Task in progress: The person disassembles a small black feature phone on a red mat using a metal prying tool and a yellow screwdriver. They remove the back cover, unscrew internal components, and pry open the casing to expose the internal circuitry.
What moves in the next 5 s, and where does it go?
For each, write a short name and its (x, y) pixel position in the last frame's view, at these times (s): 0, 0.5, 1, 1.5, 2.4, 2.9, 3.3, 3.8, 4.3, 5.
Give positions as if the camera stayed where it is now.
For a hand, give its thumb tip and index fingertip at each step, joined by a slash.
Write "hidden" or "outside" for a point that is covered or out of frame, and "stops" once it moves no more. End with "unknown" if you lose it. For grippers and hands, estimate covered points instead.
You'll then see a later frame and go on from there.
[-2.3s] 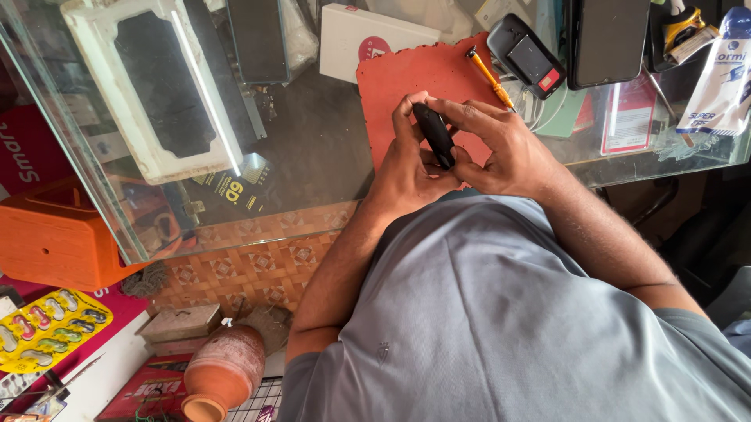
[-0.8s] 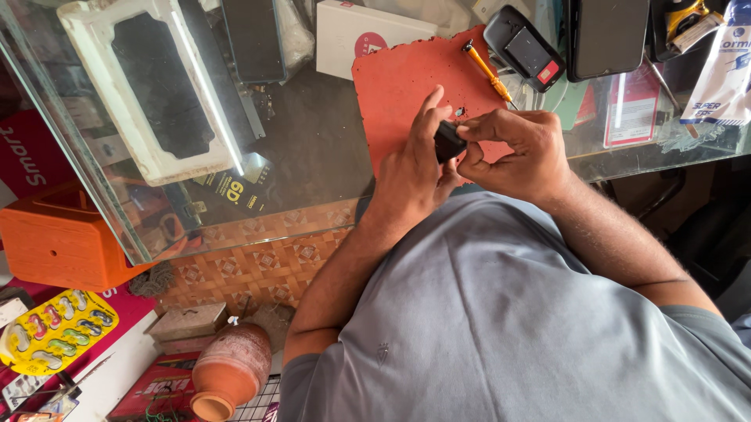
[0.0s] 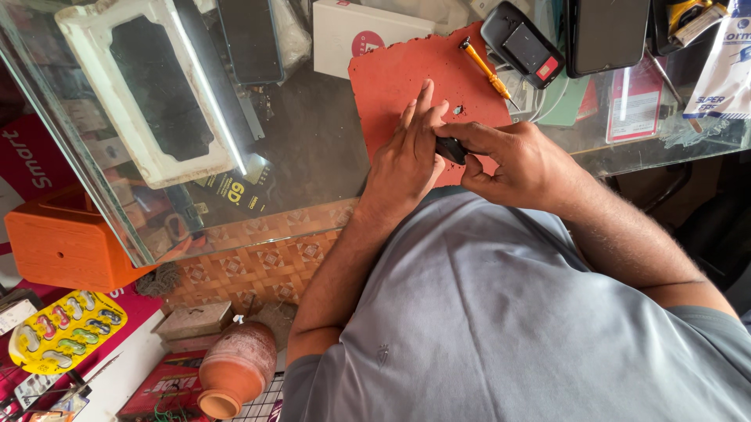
black feature phone body: (451, 149) (454, 150) (423, 126) (415, 129) (428, 131) (433, 136) (415, 127) (413, 125) (410, 131) (400, 115)
phone front cover with keypad: hidden hidden hidden hidden hidden hidden hidden hidden (422, 128) (448, 89)
left hand: (434, 147)/(439, 100) (440, 138)/(444, 98) (418, 135)/(369, 78) (434, 139)/(398, 86) (450, 166)/(425, 89) (465, 172)/(431, 86) (443, 157)/(394, 71) (451, 159)/(400, 87) (447, 160)/(395, 80) (395, 136)/(388, 83)
right hand: (471, 163)/(443, 127) (470, 154)/(459, 137) (476, 135)/(467, 121) (461, 165)/(441, 134) (458, 162)/(451, 134) (460, 155)/(450, 131) (462, 163)/(433, 127) (462, 165)/(435, 128) (467, 161)/(440, 124) (481, 111)/(483, 93)

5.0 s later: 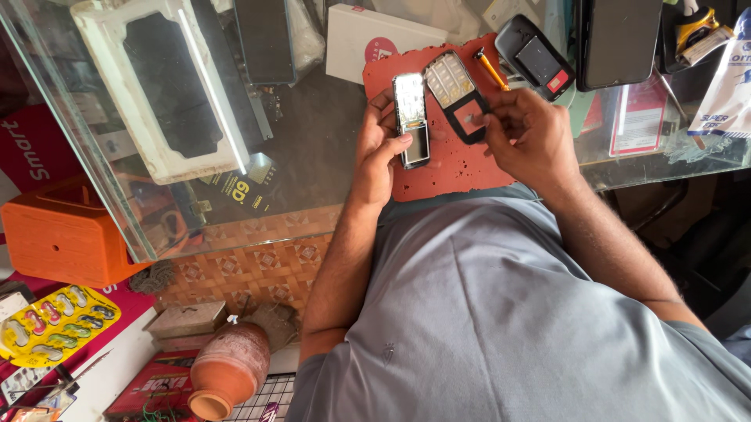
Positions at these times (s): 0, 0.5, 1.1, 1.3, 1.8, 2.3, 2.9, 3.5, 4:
black feature phone body: (411, 120) (408, 124) (422, 139) (425, 142) (438, 151) (423, 142) (426, 142) (419, 142) (420, 141)
phone front cover with keypad: (458, 97) (457, 107) (468, 128) (471, 126) (473, 136) (480, 133) (474, 89) (515, 79) (515, 79)
left hand: (406, 140)/(400, 88) (410, 125)/(404, 101) (445, 128)/(439, 114) (446, 132)/(443, 120) (455, 139)/(446, 129) (445, 133)/(439, 118) (446, 136)/(413, 88) (442, 136)/(417, 102) (448, 146)/(427, 101)
right hand: (490, 119)/(492, 102) (484, 134)/(492, 121) (464, 131)/(489, 136) (467, 129)/(490, 135) (466, 128)/(481, 131) (474, 110)/(490, 109) (468, 118)/(472, 104) (474, 127)/(474, 122) (668, 111)/(677, 113)

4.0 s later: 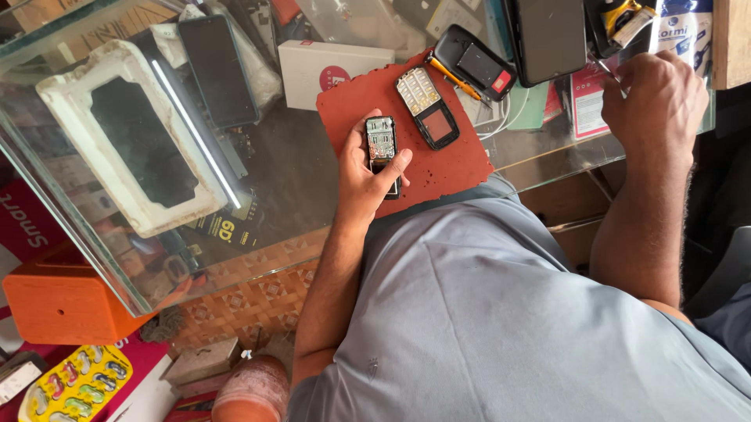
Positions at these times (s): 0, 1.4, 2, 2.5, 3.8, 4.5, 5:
black feature phone body: (381, 152) (371, 144) (381, 149) (388, 148) (393, 154) (401, 155) (405, 152)
metal prying tool: (613, 75) hidden (519, 158) (509, 169) (539, 180) (515, 178) (527, 128)
left hand: (408, 153)/(381, 113) (405, 144)/(366, 108) (420, 172)/(355, 111) (424, 164)/(390, 132) (427, 163)/(402, 142) (433, 163)/(407, 140) (431, 173)/(401, 128)
right hand: (617, 84)/(625, 84) (480, 116)/(474, 118) (467, 143)/(472, 137) (445, 153)/(463, 150) (465, 146)/(485, 149) (450, 147)/(472, 151) (470, 128)/(485, 124)

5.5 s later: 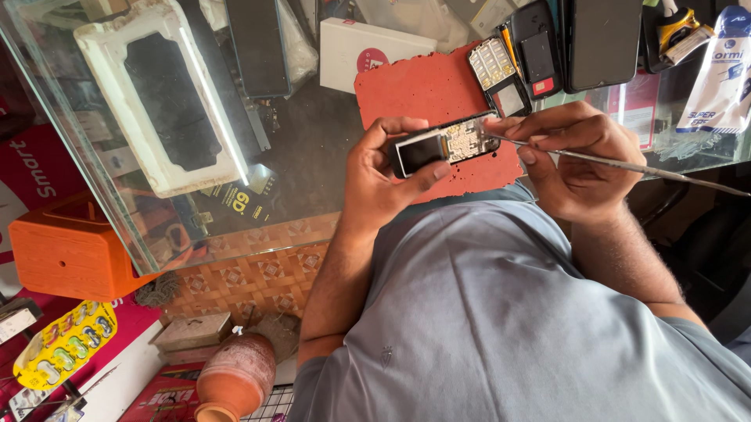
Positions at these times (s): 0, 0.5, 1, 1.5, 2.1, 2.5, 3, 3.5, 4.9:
black feature phone body: (446, 144) (423, 139) (423, 149) (431, 155) (432, 148) (419, 149) (428, 154) (425, 151) (432, 156)
metal prying tool: (616, 164) (602, 174) (559, 179) (561, 139) (582, 176) (582, 184) (561, 189) (551, 193) (563, 183)
left hand: (441, 166)/(422, 123) (423, 146)/(390, 97) (466, 164)/(420, 104) (404, 166)/(430, 107) (410, 186)/(440, 119) (401, 156)/(421, 110) (438, 154)/(435, 121) (434, 149)/(429, 116) (425, 148)/(436, 117)
right hand: (527, 142)/(542, 141) (512, 151)/(527, 153) (485, 146)/(505, 149) (501, 132)/(518, 128) (504, 141)/(519, 154) (488, 159)/(503, 170) (483, 152)/(505, 156) (478, 155)/(499, 162) (488, 153)/(512, 159)

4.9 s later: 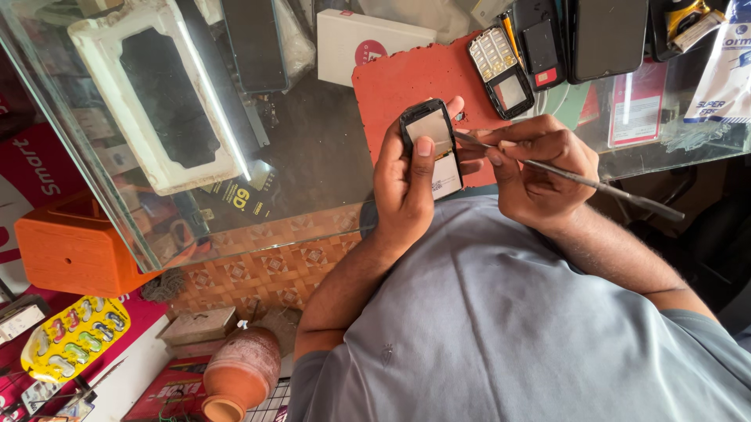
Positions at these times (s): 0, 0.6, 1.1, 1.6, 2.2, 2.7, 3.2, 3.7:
black feature phone body: (432, 149) (435, 151) (440, 162) (438, 153) (445, 158) (445, 161) (446, 165) (449, 153)
metal prying tool: (566, 175) (547, 164) (567, 127) (519, 169) (482, 190) (489, 196) (489, 191) (465, 201)
left hand: (425, 141)/(436, 108) (422, 145)/(438, 116) (426, 150)/(451, 120) (439, 154)/(440, 108) (445, 164)/(449, 119) (448, 168)/(447, 121) (446, 173)/(450, 130) (445, 171)/(446, 120)
right hand: (489, 145)/(514, 150) (490, 138)/(509, 141) (507, 135)/(516, 134) (506, 151)/(499, 136) (466, 145)/(470, 137) (469, 145)/(472, 140) (475, 149)/(479, 149) (470, 139)/(482, 135)

